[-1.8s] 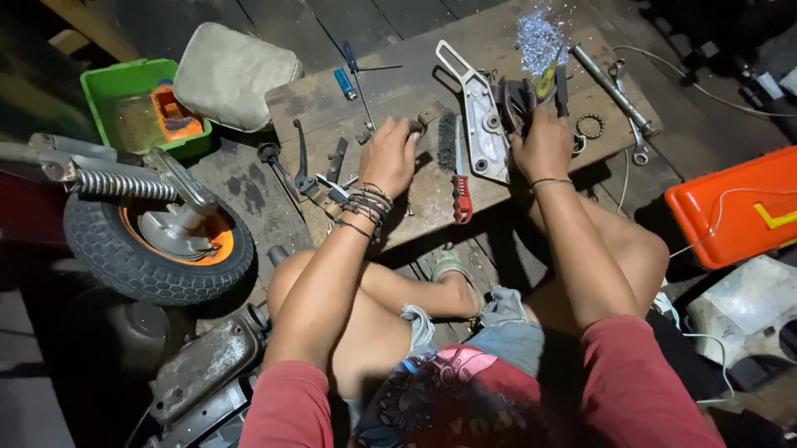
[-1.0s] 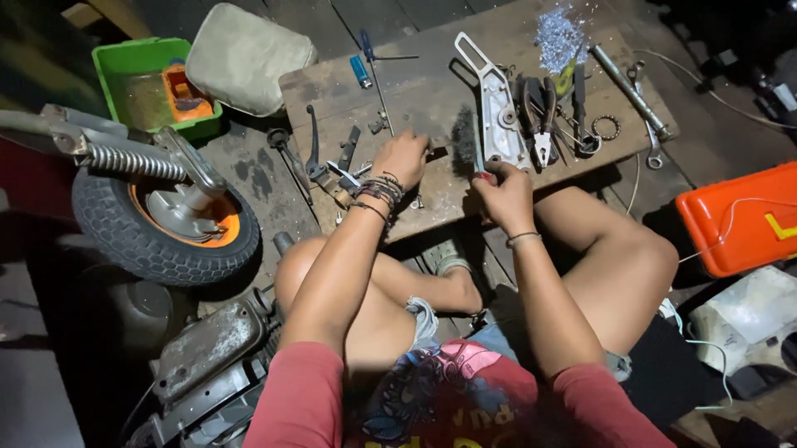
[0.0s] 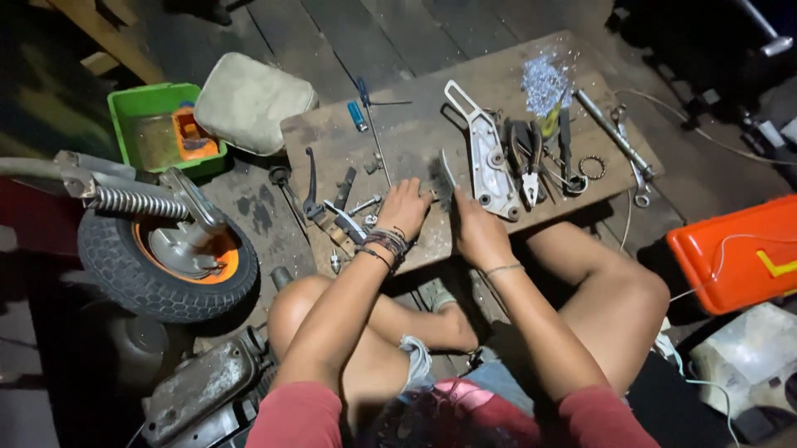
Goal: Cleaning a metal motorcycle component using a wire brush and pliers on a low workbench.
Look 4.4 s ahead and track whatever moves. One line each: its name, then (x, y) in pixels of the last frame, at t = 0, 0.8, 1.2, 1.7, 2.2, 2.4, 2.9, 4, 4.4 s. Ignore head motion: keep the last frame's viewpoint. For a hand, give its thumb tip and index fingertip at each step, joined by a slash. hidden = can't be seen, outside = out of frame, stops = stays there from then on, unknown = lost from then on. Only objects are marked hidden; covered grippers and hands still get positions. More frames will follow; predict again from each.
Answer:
wire brush with red handle: (450, 195) (440, 180) (445, 182) (442, 183) (445, 184) (444, 189) (440, 184) (441, 184) (441, 166)
right hand: (467, 234)/(460, 189) (456, 206)/(448, 173) (456, 209)/(450, 177) (453, 211)/(450, 179) (453, 209)/(452, 176) (456, 221)/(451, 185) (451, 219)/(447, 183) (451, 223)/(451, 185) (451, 204)/(448, 165)

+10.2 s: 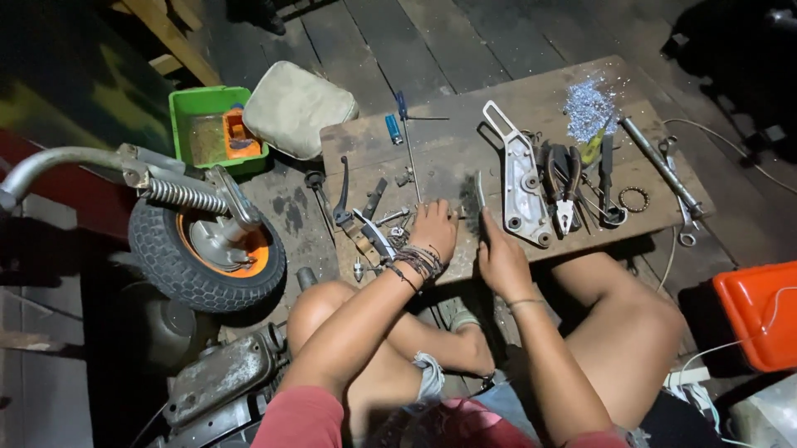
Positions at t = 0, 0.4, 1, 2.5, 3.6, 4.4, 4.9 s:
right hand: (484, 249)/(485, 210) (487, 232)/(489, 195) (484, 236)/(482, 199) (482, 232)/(484, 198) (479, 234)/(480, 196) (490, 252)/(489, 218) (486, 260)/(485, 221)

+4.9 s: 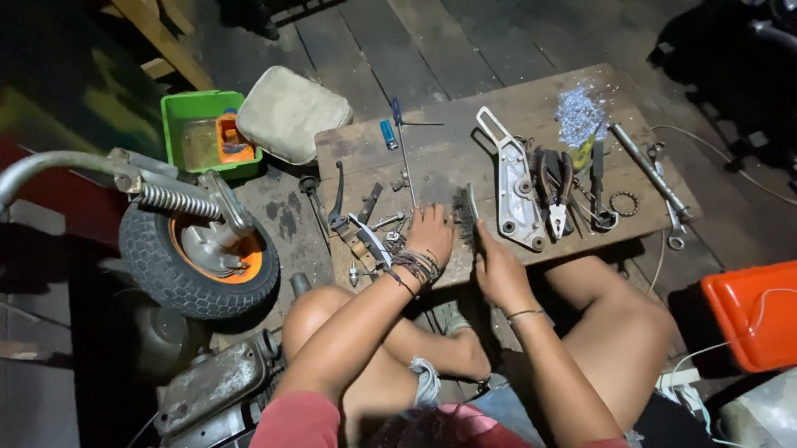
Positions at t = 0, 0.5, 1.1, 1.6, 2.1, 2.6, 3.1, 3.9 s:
wire brush with red handle: (472, 227) (469, 227) (475, 222) (476, 226) (475, 229) (474, 230) (473, 225) (473, 202)
right hand: (482, 263)/(481, 224) (479, 263)/(477, 224) (484, 255)/(484, 222) (487, 260)/(487, 224) (485, 266)/(485, 227) (484, 267)/(484, 227) (481, 264)/(482, 222) (484, 235)/(484, 197)

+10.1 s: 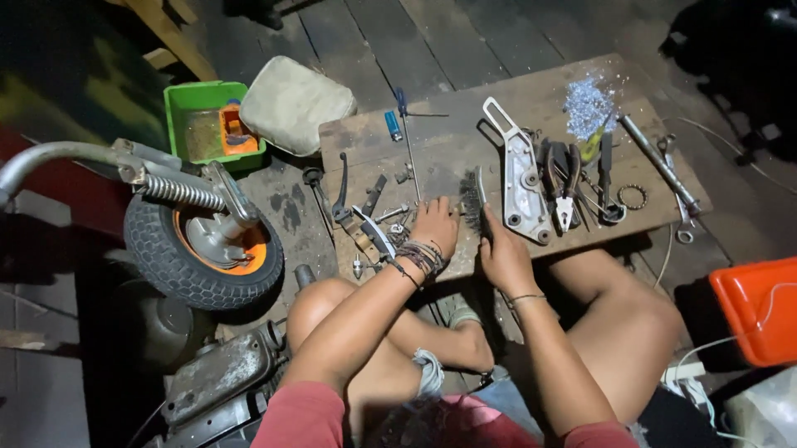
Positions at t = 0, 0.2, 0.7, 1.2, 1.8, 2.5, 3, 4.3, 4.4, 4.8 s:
right hand: (487, 244)/(487, 207) (495, 245)/(494, 209) (486, 257)/(488, 220) (486, 257)/(488, 219) (486, 256)/(484, 218) (485, 231)/(484, 193) (491, 240)/(492, 205) (482, 229)/(482, 193) (483, 240)/(484, 202) (482, 226)/(482, 195)

